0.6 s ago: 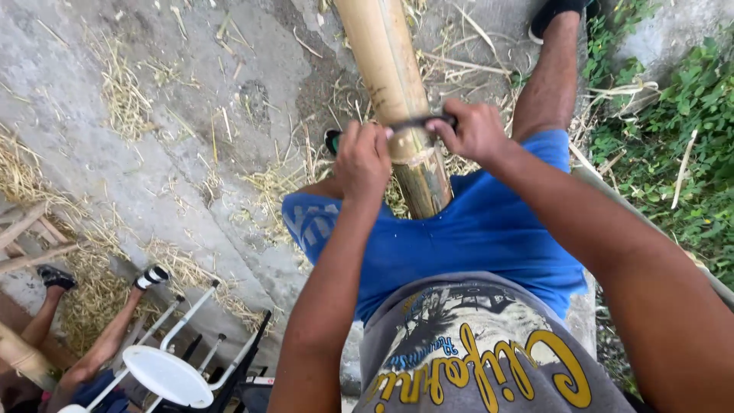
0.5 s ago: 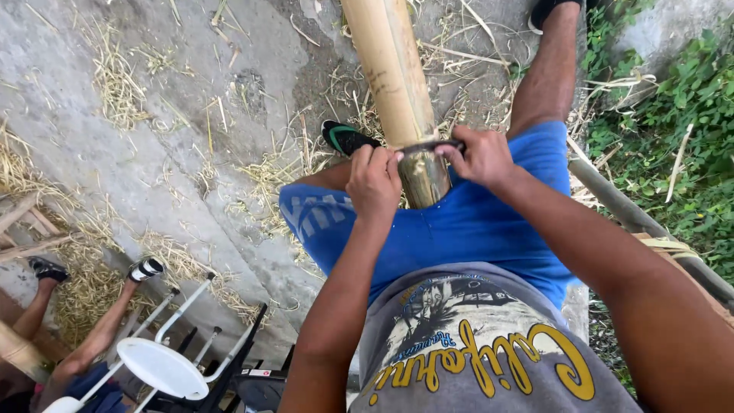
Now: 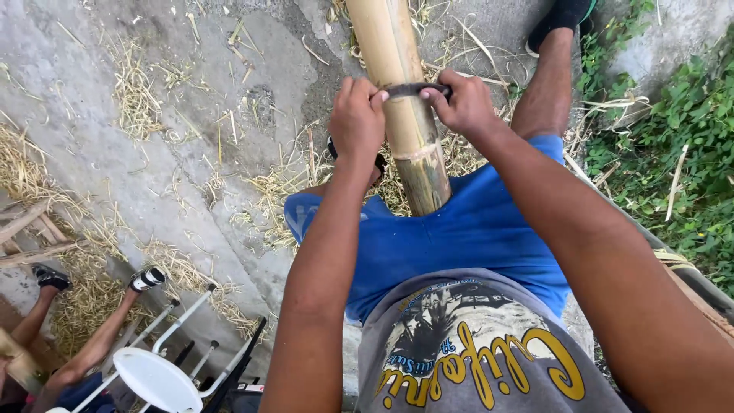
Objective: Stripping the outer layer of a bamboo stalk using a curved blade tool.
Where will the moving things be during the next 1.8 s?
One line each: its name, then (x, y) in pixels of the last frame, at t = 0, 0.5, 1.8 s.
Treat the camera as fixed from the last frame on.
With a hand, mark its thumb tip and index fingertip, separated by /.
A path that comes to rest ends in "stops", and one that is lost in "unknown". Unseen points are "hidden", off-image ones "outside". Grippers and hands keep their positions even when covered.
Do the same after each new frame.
dark curved blade tool: (407, 88) (432, 177) outside
left hand: (383, 94)/(372, 97) (407, 176)/(401, 179) outside
right hand: (422, 91)/(442, 92) (449, 172)/(461, 167) outside

